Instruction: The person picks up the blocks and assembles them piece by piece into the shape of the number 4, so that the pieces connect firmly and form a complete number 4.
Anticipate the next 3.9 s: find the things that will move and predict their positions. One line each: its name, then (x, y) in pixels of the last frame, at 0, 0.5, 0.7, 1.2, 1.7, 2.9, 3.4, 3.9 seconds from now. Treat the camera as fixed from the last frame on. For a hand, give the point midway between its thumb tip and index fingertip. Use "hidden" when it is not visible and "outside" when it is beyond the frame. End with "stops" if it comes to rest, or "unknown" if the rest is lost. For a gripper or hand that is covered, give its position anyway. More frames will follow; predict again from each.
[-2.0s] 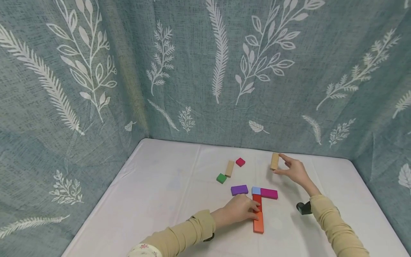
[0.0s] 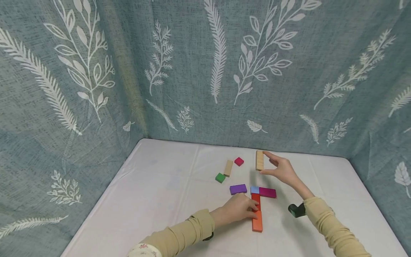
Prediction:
plain wooden rectangular block: (259, 160) (259, 159) (259, 160) (258, 163) (256, 168) (255, 176) stops
right hand: (252, 161) (251, 160) (251, 160) (250, 163) (249, 168) (246, 175) stops

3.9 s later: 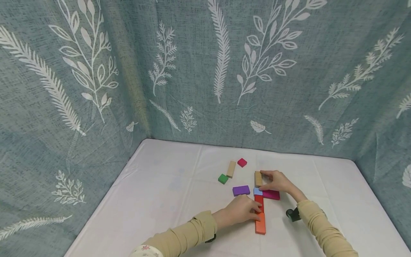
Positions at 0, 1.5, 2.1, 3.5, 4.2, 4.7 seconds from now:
right hand: (249, 178) (253, 173) (257, 177) (252, 195) stops

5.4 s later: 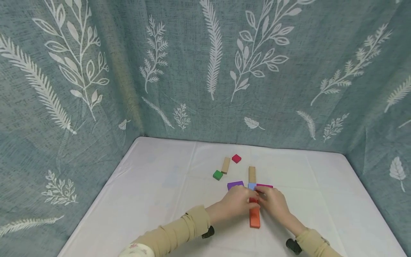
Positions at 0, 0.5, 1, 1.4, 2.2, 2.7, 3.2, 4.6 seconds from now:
left hand: (249, 201) (236, 181) (228, 176) (226, 183) (226, 185) (226, 185) (226, 182) (229, 182)

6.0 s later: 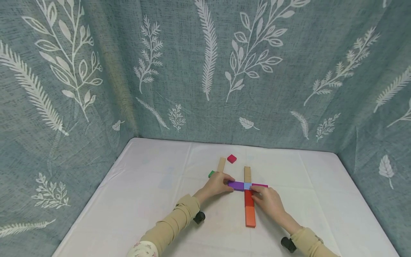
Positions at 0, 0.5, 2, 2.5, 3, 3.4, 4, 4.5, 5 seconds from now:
left hand: (226, 183) (225, 183) (204, 166) (208, 173) (207, 173) (207, 173) (207, 173) (206, 170) (206, 166)

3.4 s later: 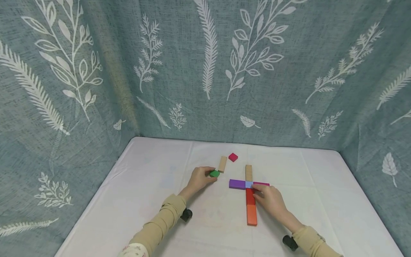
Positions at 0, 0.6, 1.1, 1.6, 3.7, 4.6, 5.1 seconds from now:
green square block: (215, 173) (215, 173) (213, 170) (214, 166) (226, 170) (224, 176) (224, 179)
left hand: (208, 172) (208, 172) (207, 169) (207, 165) (219, 169) (217, 174) (217, 176)

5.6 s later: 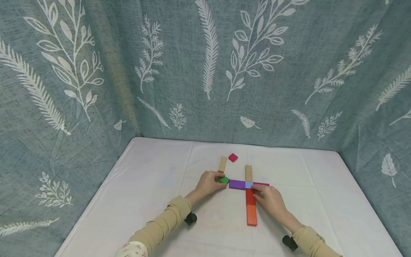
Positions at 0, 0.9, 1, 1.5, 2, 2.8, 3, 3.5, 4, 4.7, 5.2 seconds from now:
left hand: (218, 178) (218, 179) (218, 179) (218, 179) (218, 180) (218, 177) (218, 175) (215, 167) (213, 160) (215, 162) (215, 165)

